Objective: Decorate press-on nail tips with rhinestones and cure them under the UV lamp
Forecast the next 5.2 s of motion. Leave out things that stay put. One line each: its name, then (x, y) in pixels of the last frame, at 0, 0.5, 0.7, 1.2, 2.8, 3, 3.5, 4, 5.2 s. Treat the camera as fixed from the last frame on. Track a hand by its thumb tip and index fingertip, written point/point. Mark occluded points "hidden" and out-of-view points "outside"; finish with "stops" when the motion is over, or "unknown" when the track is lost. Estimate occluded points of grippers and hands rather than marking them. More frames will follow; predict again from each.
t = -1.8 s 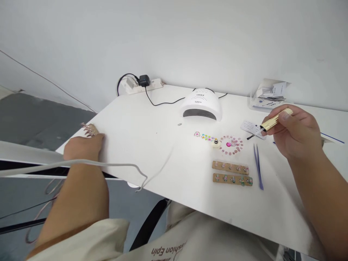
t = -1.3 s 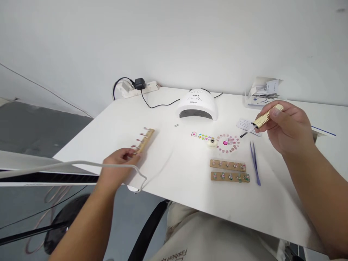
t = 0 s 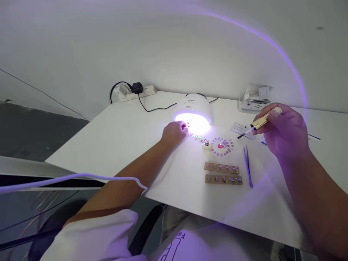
gold polish brush cap: (263, 120) (261, 120) (261, 121) (259, 121) (252, 126) (248, 133) (246, 133) (246, 129) (231, 140)
cream gel polish bottle: (207, 146) (207, 146) (207, 146) (207, 146) (207, 146) (207, 146) (207, 146) (216, 142) (216, 149)
left hand: (186, 129)/(186, 130) (187, 129)/(190, 124) (178, 119)/(180, 116) (190, 100)/(189, 97) (144, 221)/(149, 208) (197, 156)/(198, 139) (212, 149)/(211, 144) (222, 148)/(220, 142) (219, 154)/(217, 151)
right hand: (267, 111)/(261, 118) (264, 113)/(258, 119) (265, 113)/(259, 118) (261, 114)/(256, 120) (250, 120)/(248, 126) (244, 127)/(246, 133) (241, 127)/(243, 131) (243, 121)/(244, 130) (226, 142)/(226, 141)

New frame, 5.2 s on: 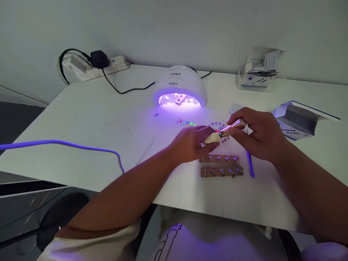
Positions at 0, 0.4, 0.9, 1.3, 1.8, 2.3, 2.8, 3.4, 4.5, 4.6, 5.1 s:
gold polish brush cap: (232, 128) (229, 128) (238, 121) (249, 119) (228, 156) (221, 156) (216, 157) (221, 148) (213, 155) stops
cream gel polish bottle: (213, 138) (212, 138) (212, 136) (211, 136) (206, 130) (203, 124) stops
left hand: (216, 144)/(214, 141) (216, 144)/(213, 141) (216, 143)/(213, 139) (215, 142)/(213, 138) (212, 136)/(209, 133) (209, 131)/(204, 130) stops
right hand: (226, 131)/(226, 128) (225, 130)/(225, 129) (232, 122)/(233, 121) (244, 116)/(242, 119) (223, 160)/(229, 161) (214, 165)/(219, 163) (211, 166)/(213, 164) (216, 153)/(218, 152) (207, 158)/(213, 160) stops

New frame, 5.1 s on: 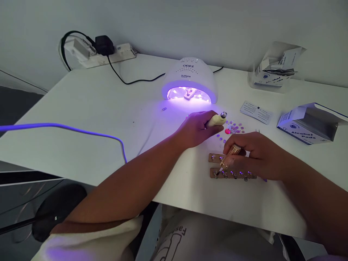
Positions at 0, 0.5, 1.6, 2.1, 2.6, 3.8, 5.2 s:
gold polish brush cap: (231, 154) (234, 150) (248, 126) (253, 124) (258, 139) (234, 155) (262, 138)
cream gel polish bottle: (216, 120) (217, 120) (221, 136) (222, 135) (218, 129) (214, 120) (216, 125)
left hand: (222, 127)/(217, 127) (222, 128)/(216, 127) (224, 142)/(223, 136) (225, 140)/(223, 135) (224, 138)/(222, 132) (220, 127)/(216, 127) (222, 133)/(219, 129)
right hand: (225, 159)/(230, 161) (227, 153)/(229, 153) (244, 127)/(243, 125) (246, 126)/(247, 124) (250, 140)/(250, 141) (231, 158)/(231, 160) (252, 141)/(252, 139)

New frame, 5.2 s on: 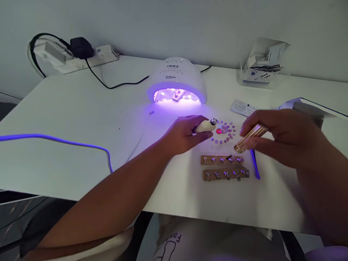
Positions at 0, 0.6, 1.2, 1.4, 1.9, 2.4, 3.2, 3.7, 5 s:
gold polish brush cap: (250, 138) (259, 117) (234, 127) (239, 125) (254, 123) (240, 163) (235, 154) (234, 155) (247, 132)
cream gel polish bottle: (206, 126) (211, 138) (211, 137) (211, 137) (209, 134) (207, 130) (206, 127) (205, 127) (212, 142)
left hand: (212, 134)/(209, 131) (215, 144)/(215, 139) (215, 143)/(214, 139) (215, 144)/(213, 138) (214, 141)/(213, 137) (212, 138)/(210, 134) (211, 134)/(207, 132) (210, 135)/(207, 132) (214, 148)/(214, 141)
right hand: (240, 142)/(241, 139) (250, 115)/(251, 117) (228, 129)/(228, 127) (232, 127)/(232, 124) (246, 119)/(248, 123) (235, 166)/(236, 168) (231, 154)/(234, 157) (229, 157)/(232, 159) (239, 133)/(240, 131)

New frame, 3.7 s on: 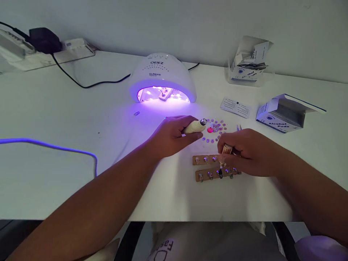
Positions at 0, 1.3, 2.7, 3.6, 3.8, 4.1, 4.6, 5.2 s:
gold polish brush cap: (225, 154) (236, 129) (251, 157) (240, 152) (244, 149) (239, 156) (241, 146) (238, 155)
cream gel polish bottle: (195, 127) (202, 141) (199, 133) (197, 130) stops
left hand: (200, 134)/(197, 131) (206, 148)/(205, 141) (205, 139)/(201, 136) (202, 136)/(199, 133) stops
right hand: (221, 156)/(223, 158) (228, 131)/(230, 129) (245, 160)/(247, 162) (234, 152)/(236, 153) (237, 149)/(241, 153) (233, 157)/(235, 159) (235, 146)/(237, 149) (232, 155)/(235, 157)

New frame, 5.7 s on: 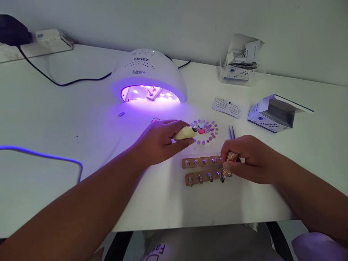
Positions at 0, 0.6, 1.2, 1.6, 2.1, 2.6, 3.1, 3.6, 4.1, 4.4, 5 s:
gold polish brush cap: (229, 162) (243, 147) (251, 139) (230, 145) (239, 142) (258, 131) (248, 146) (242, 150) (242, 148) (239, 153) (242, 148)
cream gel polish bottle: (186, 133) (186, 133) (196, 148) (198, 149) (198, 148) (195, 146) (186, 138) stops
left hand: (192, 139)/(189, 135) (193, 141)/(190, 137) (199, 155)/(199, 145) (201, 155)/(200, 147) (201, 154)/(199, 146) (199, 152)/(198, 143) (193, 144)/(192, 138) stops
right hand: (223, 164)/(225, 166) (237, 145)/(238, 148) (248, 143)/(245, 134) (223, 151)/(223, 144) (233, 146)/(233, 140) (259, 130)/(251, 128) (242, 142)/(242, 147) (237, 149)/(240, 153) (237, 147)/(240, 152) (234, 152)/(238, 156) (238, 146)/(240, 151)

